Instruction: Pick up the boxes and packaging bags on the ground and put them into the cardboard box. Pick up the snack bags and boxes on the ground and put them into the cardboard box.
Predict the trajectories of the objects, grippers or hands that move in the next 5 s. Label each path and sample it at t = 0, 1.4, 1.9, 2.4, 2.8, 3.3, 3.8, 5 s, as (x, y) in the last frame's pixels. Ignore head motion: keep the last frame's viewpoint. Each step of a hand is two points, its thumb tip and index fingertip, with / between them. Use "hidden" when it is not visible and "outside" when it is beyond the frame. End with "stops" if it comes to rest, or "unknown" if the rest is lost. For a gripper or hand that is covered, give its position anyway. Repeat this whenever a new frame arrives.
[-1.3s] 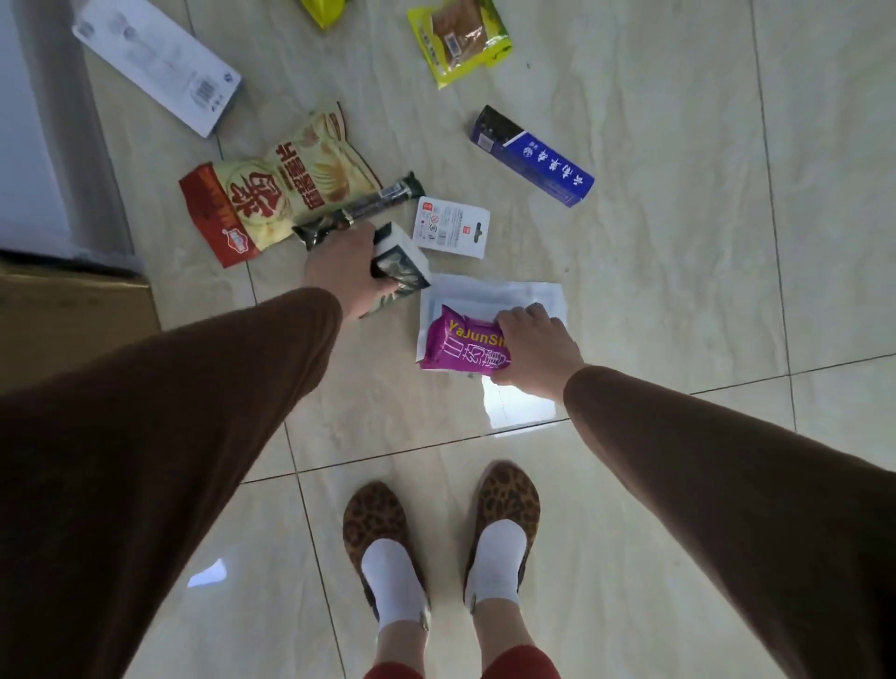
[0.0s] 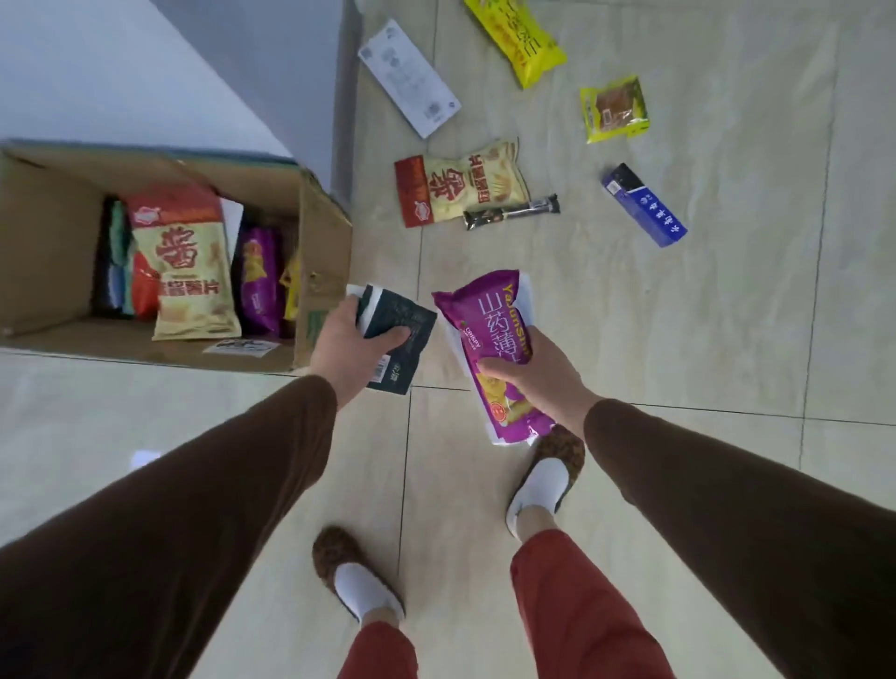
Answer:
dark green tissue pack: (392, 339) (110, 292) (151, 257) stops
purple snack bag: (496, 353) (249, 270) (249, 257) stops
white packaging bag: (490, 367) (249, 296) (282, 268) stops
black stick sachet: (511, 211) (511, 211) (511, 211) (511, 211) (511, 211) (511, 211) (511, 211) (521, 154)
blue toothpaste box: (644, 204) (644, 204) (644, 204) (644, 204) (644, 204) (644, 204) (644, 204) (616, 132)
left hand: (405, 330)/(386, 317) outside outside (129, 327)/(148, 271) (373, 357)/(387, 291) (510, 259)/(510, 204) (552, 193)/(544, 153) (516, 160)/(507, 157)
right hand: (475, 364)/(495, 346) (57, 264)/(159, 237) (99, 322)/(147, 284) (248, 366)/(285, 334) (487, 392)/(518, 354) (611, 278)/(629, 247) (658, 188)/(668, 165) (611, 144)/(620, 124)

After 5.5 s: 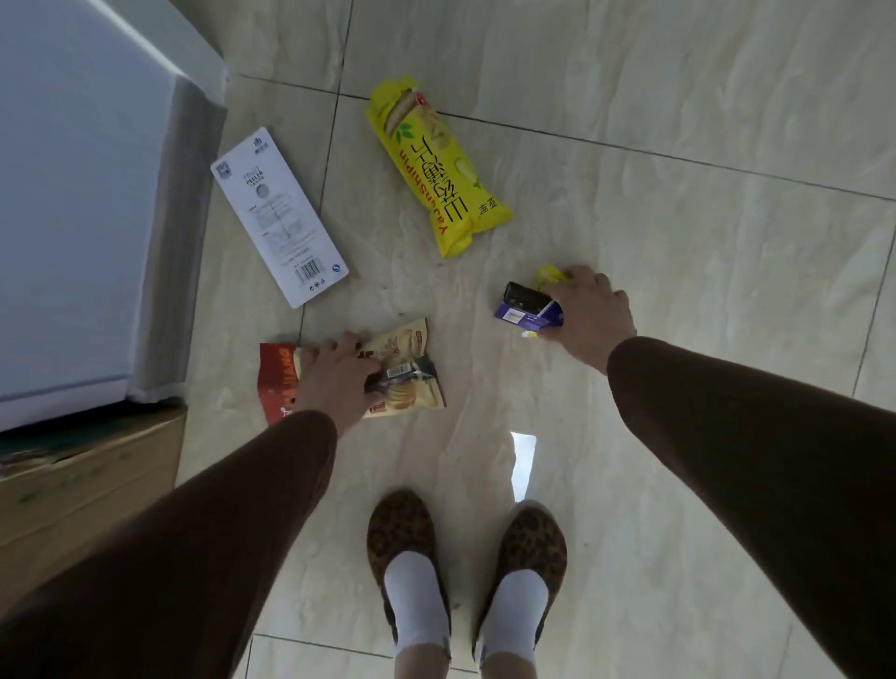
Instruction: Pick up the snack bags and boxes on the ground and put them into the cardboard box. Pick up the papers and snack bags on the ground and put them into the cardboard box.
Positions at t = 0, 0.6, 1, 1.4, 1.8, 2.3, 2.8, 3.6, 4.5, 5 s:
red and beige chip bag: (353, 375) (333, 475) (213, 620) outside outside outside outside outside hidden hidden
black stick sachet: (392, 377) (364, 405) (227, 515) outside outside outside outside outside hidden hidden
blue toothpaste box: (543, 311) (519, 429) (430, 542) (243, 645) outside outside outside outside hidden hidden
small yellow snack packet: (553, 283) (555, 461) (473, 596) outside outside outside outside outside hidden hidden
left hand: (384, 390)/(379, 367) (347, 459)/(338, 419) outside/(104, 606) outside outside outside outside outside (243, 283)/(245, 234) (309, 230)/(259, 232)
right hand: (538, 333)/(548, 292) (486, 444)/(524, 440) outside/(389, 660) outside outside outside outside outside (410, 222)/(435, 183) (426, 176)/(460, 140)

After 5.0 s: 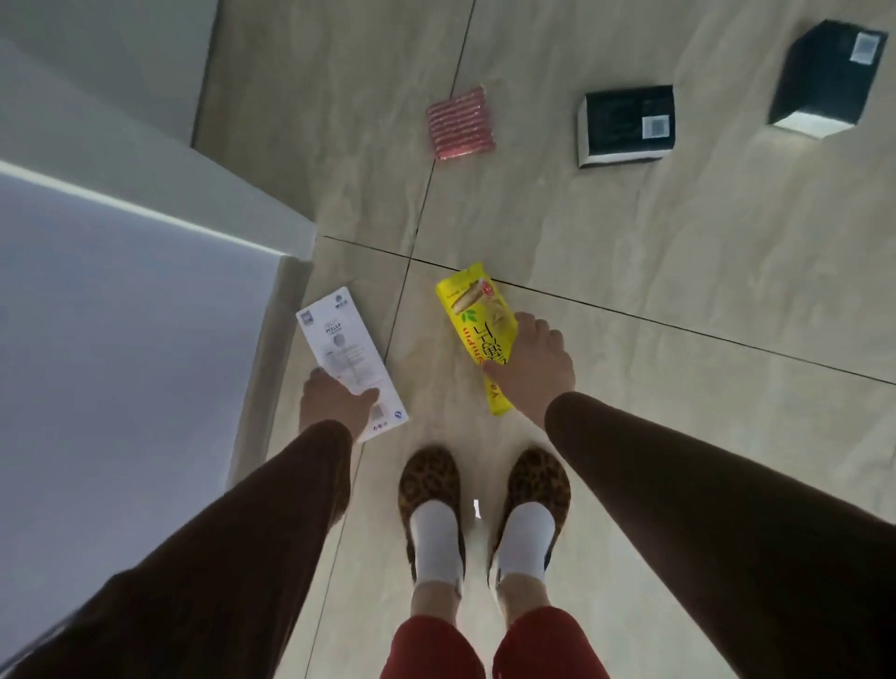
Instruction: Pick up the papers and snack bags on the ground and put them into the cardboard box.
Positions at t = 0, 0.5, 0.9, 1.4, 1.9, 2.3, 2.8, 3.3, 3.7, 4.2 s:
white peeler package card: (351, 364) (371, 350) (465, 192) (500, 118) (546, 104) (775, 26) (874, 44) (859, 73) (862, 86) outside
long yellow snack bag: (482, 333) (512, 335) (607, 202) (592, 148) (624, 167) (850, 129) outside outside outside outside
small red snack packet: (459, 125) (459, 125) (459, 125) (464, 105) hidden hidden hidden (799, 151) (806, 162) (834, 202)
dark green tissue pack: (626, 125) (626, 125) (626, 125) (616, 104) (653, 124) hidden hidden hidden hidden hidden
dark green tissue pack: (826, 77) (826, 77) (826, 77) (826, 77) (826, 77) (826, 77) (822, 71) (818, 65) (821, 71) (884, 49)
left hand: (380, 391)/(336, 383) (382, 366)/(372, 372) (443, 197)/(432, 205) (495, 125)/(479, 97) (541, 107)/(534, 113) (774, 23)/(757, 42) (875, 55)/(852, 46) outside/(786, 85) (875, 100)/(816, 92) outside/(872, 77)
right hand: (486, 362)/(516, 325) (486, 336)/(524, 328) (604, 216)/(639, 184) (602, 143)/(615, 115) (628, 154)/(631, 147) (860, 110)/(844, 126) outside outside outside outside

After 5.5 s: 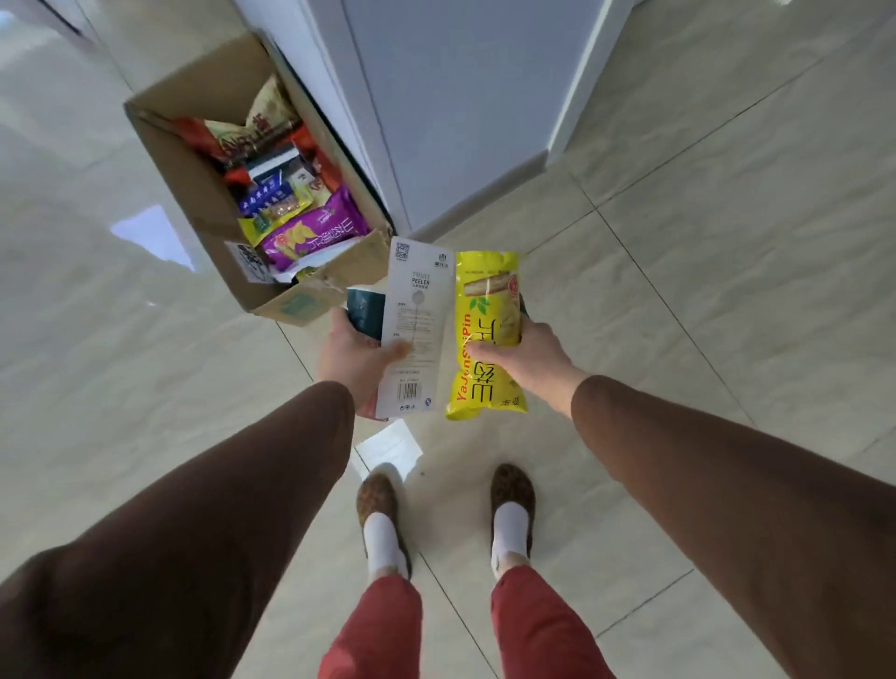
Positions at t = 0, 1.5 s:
white peeler package card: (416, 328) (170, 110)
long yellow snack bag: (486, 333) (228, 180)
small red snack packet: (370, 405) (105, 154)
dark green tissue pack: (522, 308) (262, 175)
dark green tissue pack: (367, 314) (141, 76)
left hand: (408, 345)/(369, 328) (151, 114)/(141, 86)
right hand: (460, 344)/(486, 328) (172, 144)/(271, 205)

